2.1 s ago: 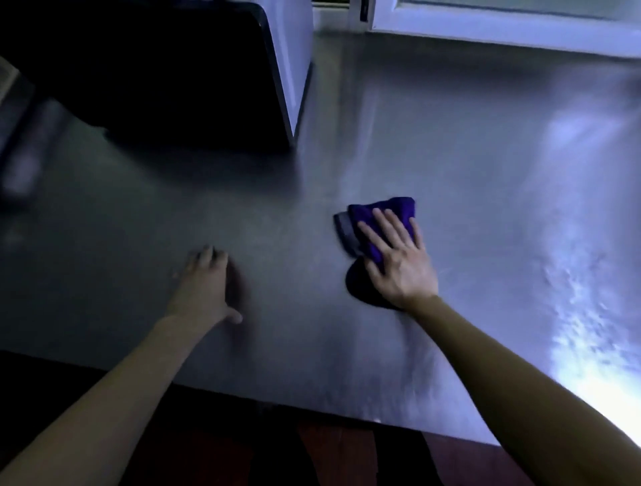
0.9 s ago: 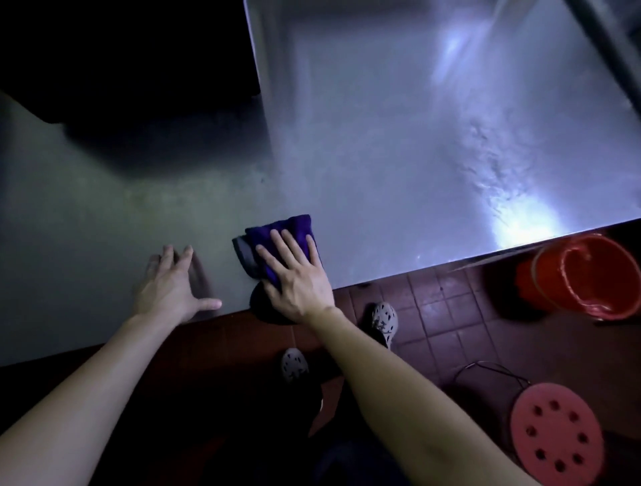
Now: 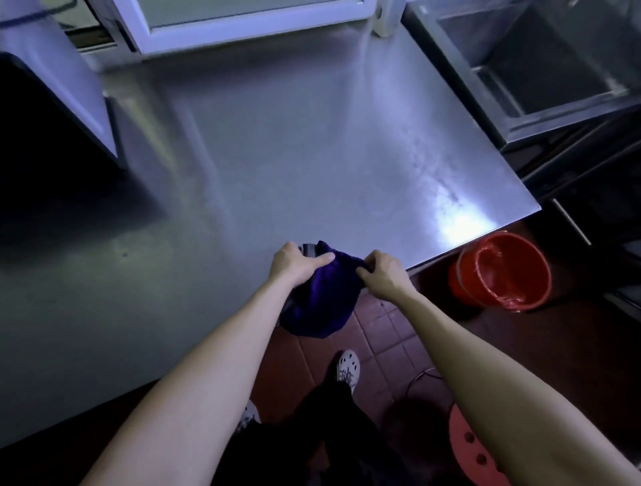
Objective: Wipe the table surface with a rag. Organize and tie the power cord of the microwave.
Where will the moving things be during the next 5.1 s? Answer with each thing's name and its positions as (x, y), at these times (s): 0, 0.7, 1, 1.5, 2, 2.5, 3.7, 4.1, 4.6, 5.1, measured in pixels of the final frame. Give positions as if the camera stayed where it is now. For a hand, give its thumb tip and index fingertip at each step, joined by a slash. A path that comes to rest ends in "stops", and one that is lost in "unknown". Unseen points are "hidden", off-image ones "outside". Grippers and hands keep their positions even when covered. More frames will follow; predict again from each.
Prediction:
purple rag: (322, 291) (347, 190) (377, 154) (416, 154) (459, 187) (428, 199) stops
black power cord: (40, 14) (40, 14) (40, 14) (40, 14) (40, 14) (40, 14) (40, 14) (40, 14) outside outside
left hand: (334, 254)/(304, 257) (341, 172)/(336, 172) (398, 128)/(397, 99) (401, 150)/(406, 145) (487, 199)/(472, 190) (432, 187)/(421, 163) (131, 243)/(117, 230) outside outside outside
right hand: (361, 270)/(366, 268) (396, 168)/(407, 164) (411, 120)/(407, 105) (493, 97)/(496, 94) (525, 138)/(516, 141) (504, 173)/(494, 159) (213, 170)/(215, 166) (20, 92)/(44, 98) outside outside

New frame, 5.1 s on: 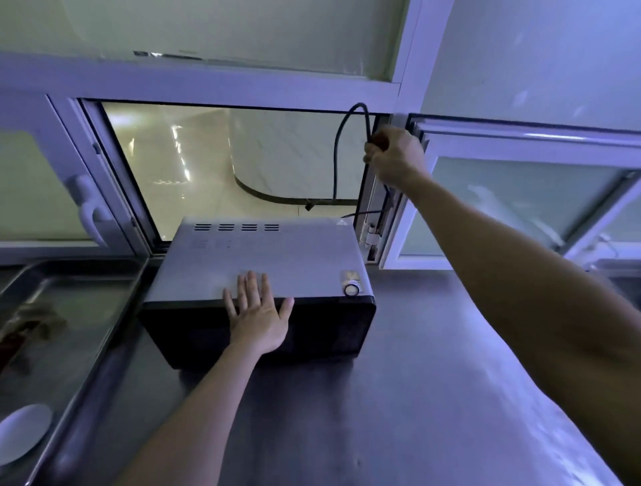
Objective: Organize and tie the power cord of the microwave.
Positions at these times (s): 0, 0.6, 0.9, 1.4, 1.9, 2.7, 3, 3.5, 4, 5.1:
black power cord: (365, 135) (427, 189) (435, 235) (431, 281) (442, 313) (378, 339) (356, 324) (358, 348) (390, 344) (393, 349)
left hand: (288, 296)/(262, 273) (279, 293)/(257, 271) (403, 283)/(406, 299) (439, 305)/(449, 302) (433, 333)/(425, 324) (435, 311)/(417, 319) (398, 296)/(400, 300) (399, 297)/(408, 323) (426, 311)/(417, 316) (382, 329)/(387, 323)
right hand: (371, 145)/(368, 147) (465, 187)/(466, 189) (491, 247)/(495, 243) (531, 311)/(530, 301) (538, 317)/(532, 326) (467, 359)/(459, 368) (452, 356)/(444, 372) (420, 368)/(405, 355) (456, 377)/(453, 382) (463, 361)/(466, 344)

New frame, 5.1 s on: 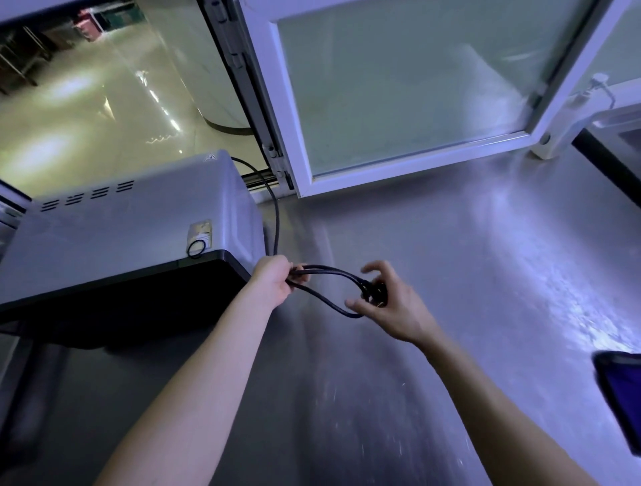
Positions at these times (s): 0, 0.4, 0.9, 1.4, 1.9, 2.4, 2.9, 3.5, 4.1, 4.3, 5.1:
black power cord: (330, 283) (330, 288) (297, 243) (272, 244) (271, 231) (279, 225) (292, 222) (306, 210) (223, 136) (166, 161) (170, 159)
black elastic band: (196, 248) (196, 248) (196, 248) (196, 248) (196, 248) (196, 248) (196, 248) (196, 248) (196, 248) (196, 248) (249, 230)
left hand: (279, 275)/(286, 266) (293, 270)/(286, 257) (321, 260)/(281, 240) (283, 243)/(288, 263) (281, 220)/(294, 235) (287, 205)/(280, 216) (291, 193)/(296, 205) (292, 201)/(313, 174) (242, 134)/(241, 160) (185, 137)/(190, 164) (192, 141)/(211, 174)
right hand: (344, 303)/(361, 278) (366, 320)/(354, 292) (326, 210)/(308, 222) (310, 207)/(316, 204) (289, 224)/(289, 231) (309, 247)/(301, 231) (311, 244)/(311, 241) (326, 183)/(326, 194) (316, 192)/(307, 201) (243, 235)/(252, 244) (263, 226)/(264, 233)

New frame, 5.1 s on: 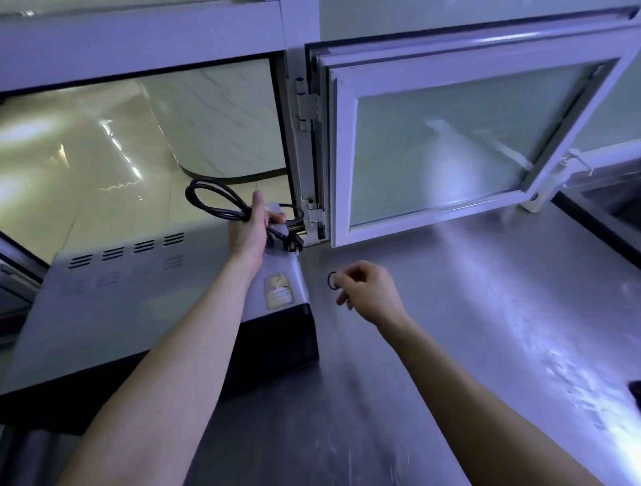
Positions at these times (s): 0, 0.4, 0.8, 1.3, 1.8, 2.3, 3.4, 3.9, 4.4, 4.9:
black power cord: (238, 210) (364, 241) (364, 232) (367, 239) (380, 263) (382, 253) (364, 219) (374, 249) (377, 257) (382, 251)
black elastic band: (334, 281) (406, 267) (384, 255) (405, 281) (405, 274) (422, 267) (383, 251) (413, 245) (412, 266) (419, 261)
left hand: (261, 194)/(278, 225) (382, 256)/(376, 263) (375, 256)/(374, 254) (370, 248)/(352, 253) (362, 254)/(363, 260) (367, 252)/(362, 256) (376, 242)/(371, 245) (373, 250)/(357, 256) (364, 253)/(356, 257) (376, 253)/(355, 256)
right hand: (340, 276)/(341, 283) (409, 268)/(408, 273) (390, 255)/(382, 258) (393, 278)/(382, 273) (381, 285)/(399, 271) (402, 266)/(398, 265) (383, 256)/(381, 256) (394, 243)/(411, 231) (393, 268)/(397, 265) (402, 256)/(399, 255)

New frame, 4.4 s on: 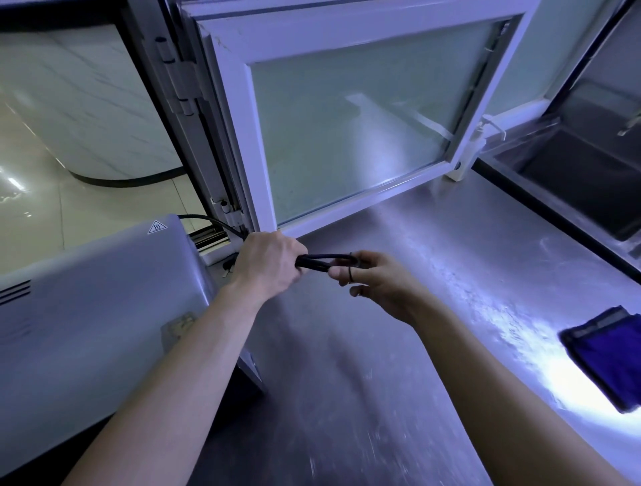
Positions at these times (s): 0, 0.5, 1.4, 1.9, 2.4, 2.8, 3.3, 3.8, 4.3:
black power cord: (311, 263) (315, 256) (314, 260) (319, 260) (319, 259) (324, 269) (308, 278) (280, 287) (241, 306)
black elastic band: (351, 271) (357, 266) (327, 273) (342, 273) (321, 259) (323, 267) (300, 272) (278, 283) hidden
left hand: (295, 260)/(286, 267) (309, 258)/(284, 266) (298, 259)/(291, 267) (300, 259)/(297, 264) (298, 260)/(295, 267) (317, 258)/(312, 245) (286, 256)/(285, 263) (194, 295)/(192, 288) (235, 326)/(209, 298)
right hand: (330, 276)/(335, 268) (337, 263)/(335, 257) (310, 275)/(335, 271) (325, 281)/(336, 272) (370, 264)/(352, 282) (359, 266)/(356, 272) (337, 297)/(336, 288) (303, 321)/(297, 310) (257, 341)/(247, 317)

